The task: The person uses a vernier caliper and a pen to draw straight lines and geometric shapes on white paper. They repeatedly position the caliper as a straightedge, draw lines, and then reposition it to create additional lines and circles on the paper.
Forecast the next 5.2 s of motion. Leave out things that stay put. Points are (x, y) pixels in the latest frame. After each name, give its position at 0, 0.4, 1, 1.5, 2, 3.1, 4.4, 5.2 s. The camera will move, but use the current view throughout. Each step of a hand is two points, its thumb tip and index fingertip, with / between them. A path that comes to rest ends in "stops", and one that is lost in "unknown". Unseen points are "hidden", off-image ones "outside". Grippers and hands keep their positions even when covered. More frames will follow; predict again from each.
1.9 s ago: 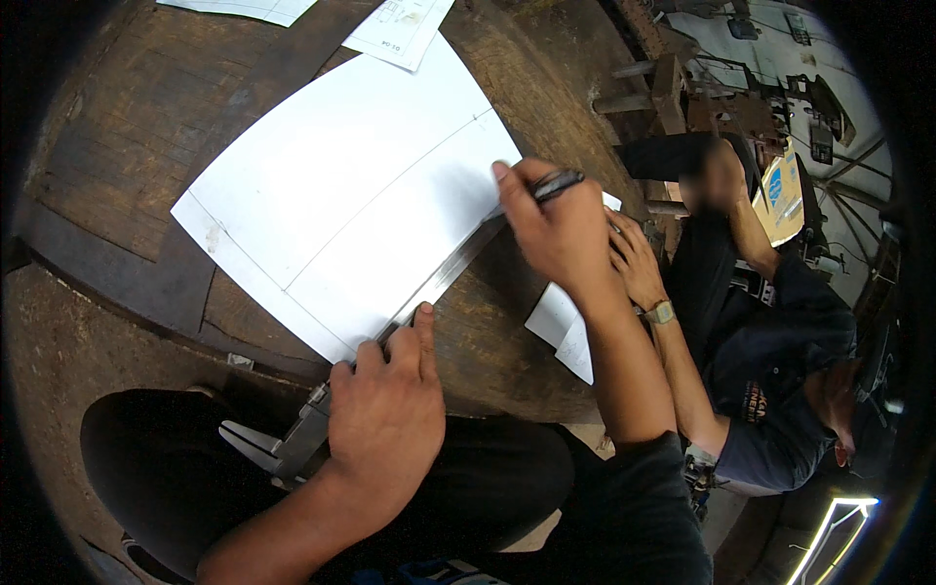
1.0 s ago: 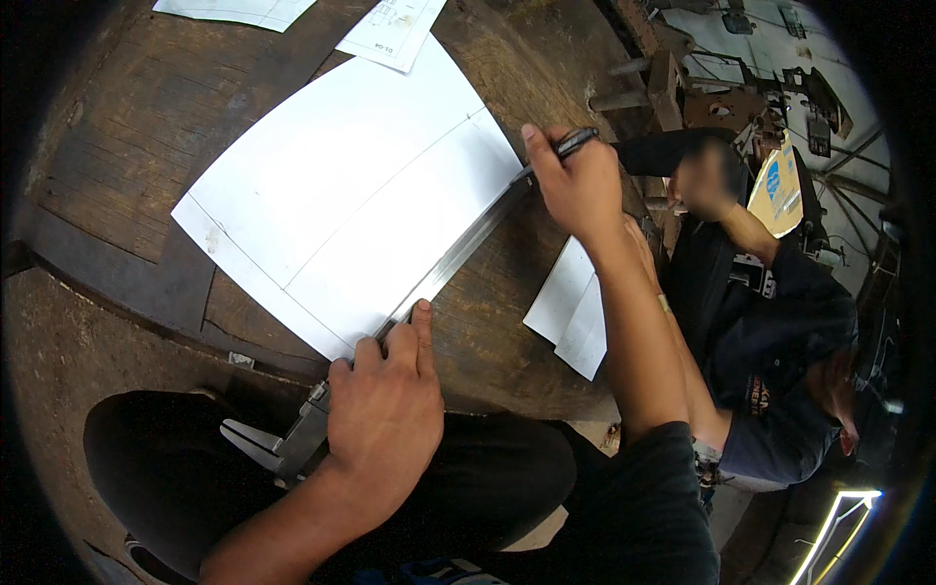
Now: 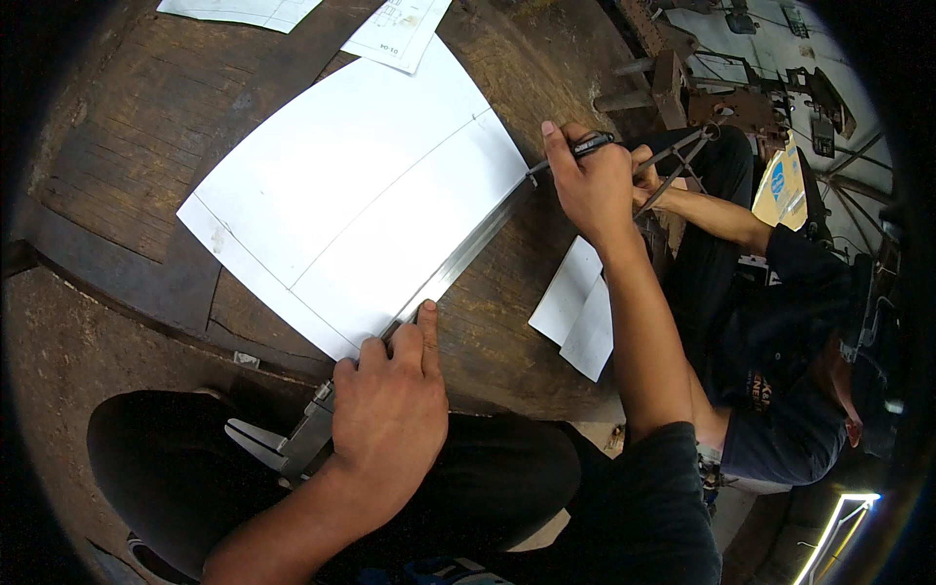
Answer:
steel vernier caliper: (407, 314) (407, 315) (409, 314) (408, 314) (408, 313) (406, 322) (398, 329) (398, 331)
black pen: (572, 152) (572, 159) (515, 234) (491, 260) (503, 240) (469, 261) (481, 314) (502, 256)
left hand: (417, 378)/(419, 307) (423, 395)/(415, 311) (423, 393)/(419, 310) (425, 385)/(420, 307) (424, 383)/(415, 322) (428, 373)/(419, 344) (439, 382)/(422, 310) (434, 386)/(418, 308)
right hand: (546, 125)/(561, 159) (537, 135)/(548, 163) (468, 211)/(489, 232) (445, 235)/(464, 251) (448, 233)/(461, 246) (400, 265)/(422, 286) (486, 318)/(453, 285) (445, 243)/(457, 256)

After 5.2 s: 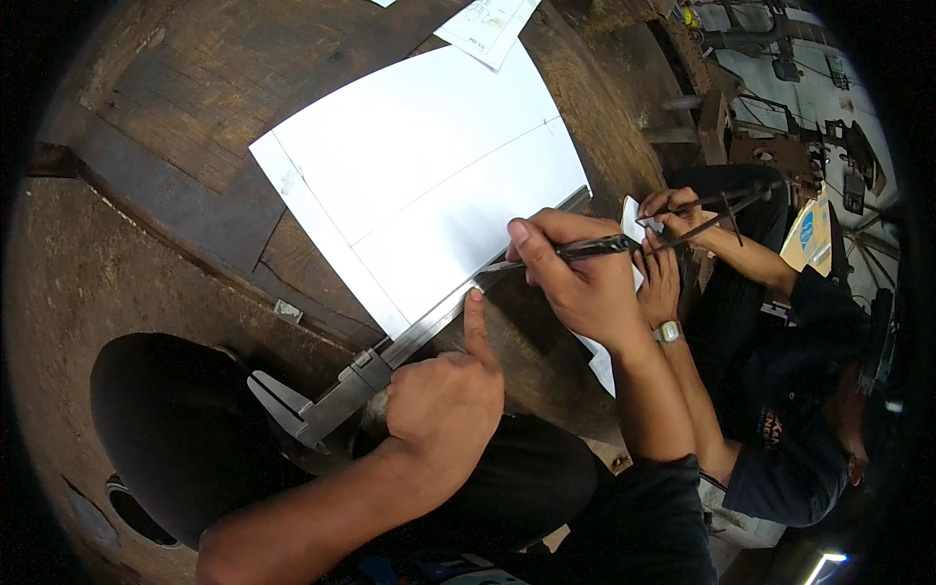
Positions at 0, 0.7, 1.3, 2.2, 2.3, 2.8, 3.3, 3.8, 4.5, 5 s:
steel vernier caliper: (439, 317) (434, 323) (404, 348) (440, 308) (440, 308) (438, 308) (436, 308) (447, 294) (463, 270) (443, 271)
black pen: (559, 254) (513, 276) (457, 318) (576, 216) (579, 212) (619, 179) (627, 170) (647, 217) (593, 195) (582, 178)
left hand: (466, 378)/(463, 297) (471, 383)/(458, 367) (476, 381)/(469, 391) (452, 382)/(455, 296) (451, 383)/(454, 297) (449, 384)/(453, 296) (451, 388)/(450, 294) (452, 353)/(451, 292) (439, 327)/(444, 284) (319, 398)/(297, 349)
right hand: (508, 233)/(514, 249) (451, 262)/(475, 288) (411, 311)/(423, 312) (538, 196)/(540, 222) (545, 189)/(545, 217) (593, 151)/(585, 183) (605, 141)/(600, 173) (644, 175)/(631, 192) (558, 193)/(564, 183) (554, 186)/(560, 180)

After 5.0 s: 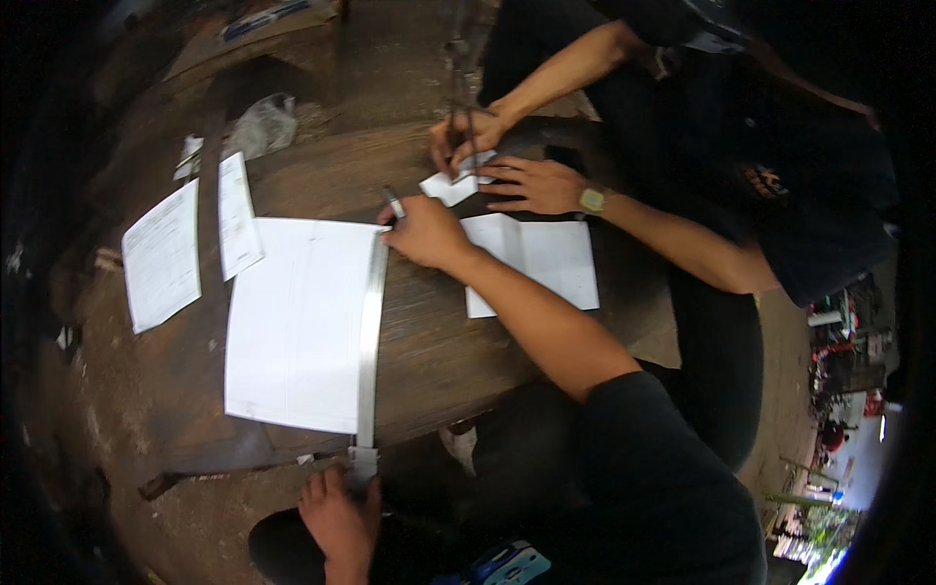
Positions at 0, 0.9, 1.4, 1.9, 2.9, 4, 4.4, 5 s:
steel vernier caliper: (369, 366) (360, 342) (458, 311) (464, 324) (444, 329) (433, 329) stops
black pen: (395, 206) (412, 282) (468, 272) (480, 287) (467, 322) (447, 291) (447, 302) (441, 280)
large white sheet with ruled lines: (304, 322) (304, 322) (314, 319) (335, 308) (342, 302) (334, 307) stops
left hand: (376, 486)/(341, 469) (401, 465)/(360, 458) (354, 329)/(312, 289) (324, 345)/(338, 281) (347, 324)/(331, 289) (436, 367)/(426, 371) (439, 377)/(423, 377) (463, 451)/(443, 394)
right hand: (383, 237)/(387, 225) (370, 267)/(367, 277) (429, 271)/(413, 295) (450, 278)/(430, 303) (430, 303)/(425, 332) (442, 310)/(430, 276) (452, 315)/(440, 292) (436, 302)/(442, 274)

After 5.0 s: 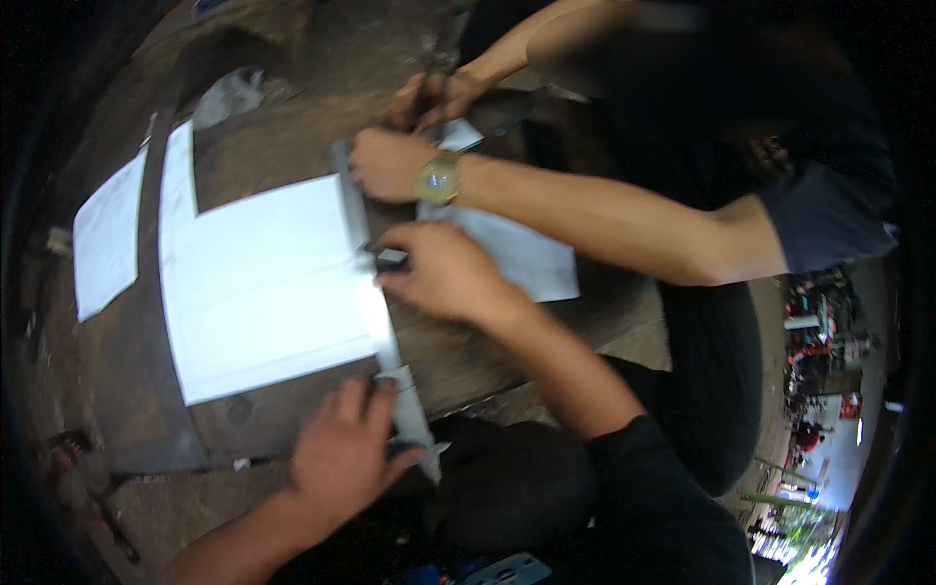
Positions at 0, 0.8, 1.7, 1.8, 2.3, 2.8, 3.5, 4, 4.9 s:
steel vernier caliper: (377, 314) (366, 314) (387, 308) (388, 310) (394, 304) (383, 355) (377, 395) (425, 338) (422, 344)
black pen: (389, 259) (381, 381) (394, 335) (395, 332) (418, 323) (440, 373) (416, 389) (472, 346) (465, 342)
large white sheet with ruled lines: (275, 290) (275, 290) (275, 290) (275, 290) (274, 274) (280, 278) (287, 288) (294, 292) (315, 302)
left hand: (413, 459)/(388, 392) (281, 321)/(261, 297) (149, 358)/(134, 343) (167, 362)/(151, 348) (201, 347)/(184, 322) (292, 374)/(267, 322) (320, 395)/(284, 341) (349, 416)/(317, 359) (366, 425)/(331, 367)
right hand: (382, 285)/(391, 253) (367, 406)/(403, 363) (380, 373)/(415, 328) (383, 371)/(416, 329) (401, 354)/(412, 329) (409, 411)/(396, 403) (395, 423)/(381, 416) (452, 382)/(428, 365) (442, 377)/(424, 365)

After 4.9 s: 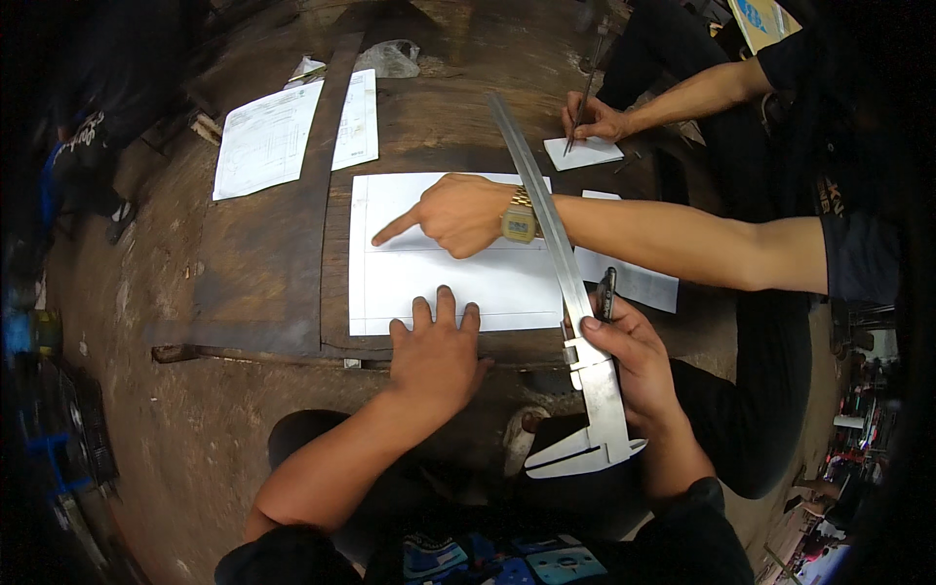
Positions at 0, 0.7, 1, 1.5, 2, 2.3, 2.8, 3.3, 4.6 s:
steel vernier caliper: (575, 292) (573, 289) (571, 288) (575, 290) (576, 292) (570, 299) (373, 275) (234, 211) (235, 222)
black pen: (607, 298) (611, 305) (612, 303) (612, 301) (613, 301) (606, 307) (459, 313) (507, 304) (495, 311)
dark steel L-shaped square: (310, 205) (310, 205) (310, 205) (310, 205) (310, 205) (310, 205) (310, 205) (310, 205) (299, 227)
left hand: (479, 367)/(465, 310) (485, 370)/(470, 314) (486, 371)/(472, 314) (506, 429)/(503, 381) (506, 423)/(502, 375) (508, 384)/(493, 357) (369, 241)/(388, 246) (244, 230)/(229, 223) (266, 356)/(262, 315)
right hand: (584, 320)/(571, 311) (588, 330)/(568, 315) (590, 329)/(571, 313) (591, 325)/(572, 311) (592, 323)/(577, 316) (580, 333)/(567, 323) (433, 332)/(437, 303) (488, 321)/(504, 304) (499, 339)/(481, 293)

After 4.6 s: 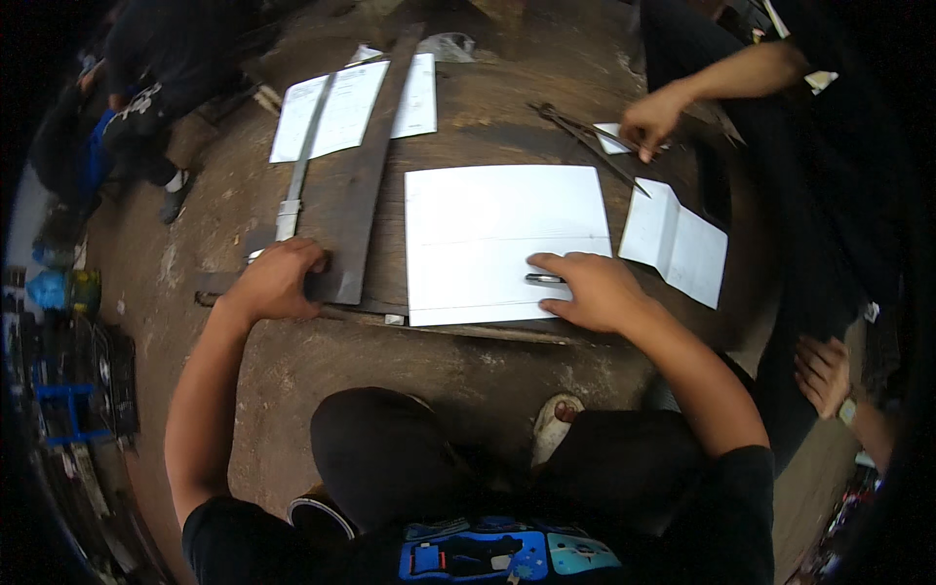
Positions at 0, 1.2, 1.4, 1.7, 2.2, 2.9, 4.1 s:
black pen: (548, 279) (562, 241) (566, 249) (567, 238) (548, 297) (656, 145) (610, 227)
dark steel L-shaped square: (363, 183) (491, 205) (492, 211) (491, 220) (490, 224) (488, 183) (499, 105)
small folded white paper: (617, 139) (617, 139) (617, 139) (617, 139) (617, 139) (636, 134) (546, 203)
left hand: (315, 306)/(316, 266) (480, 299)/(470, 262) (476, 305)/(468, 267) (476, 319)/(467, 272) (470, 323)/(461, 277) (459, 324)/(462, 282) (529, 219)/(534, 213)
right hand: (550, 307)/(536, 261) (551, 268)/(557, 226) (556, 267)/(558, 224) (561, 264)/(560, 222) (556, 332)/(545, 273) (652, 169)/(650, 141) (564, 249)/(568, 185)

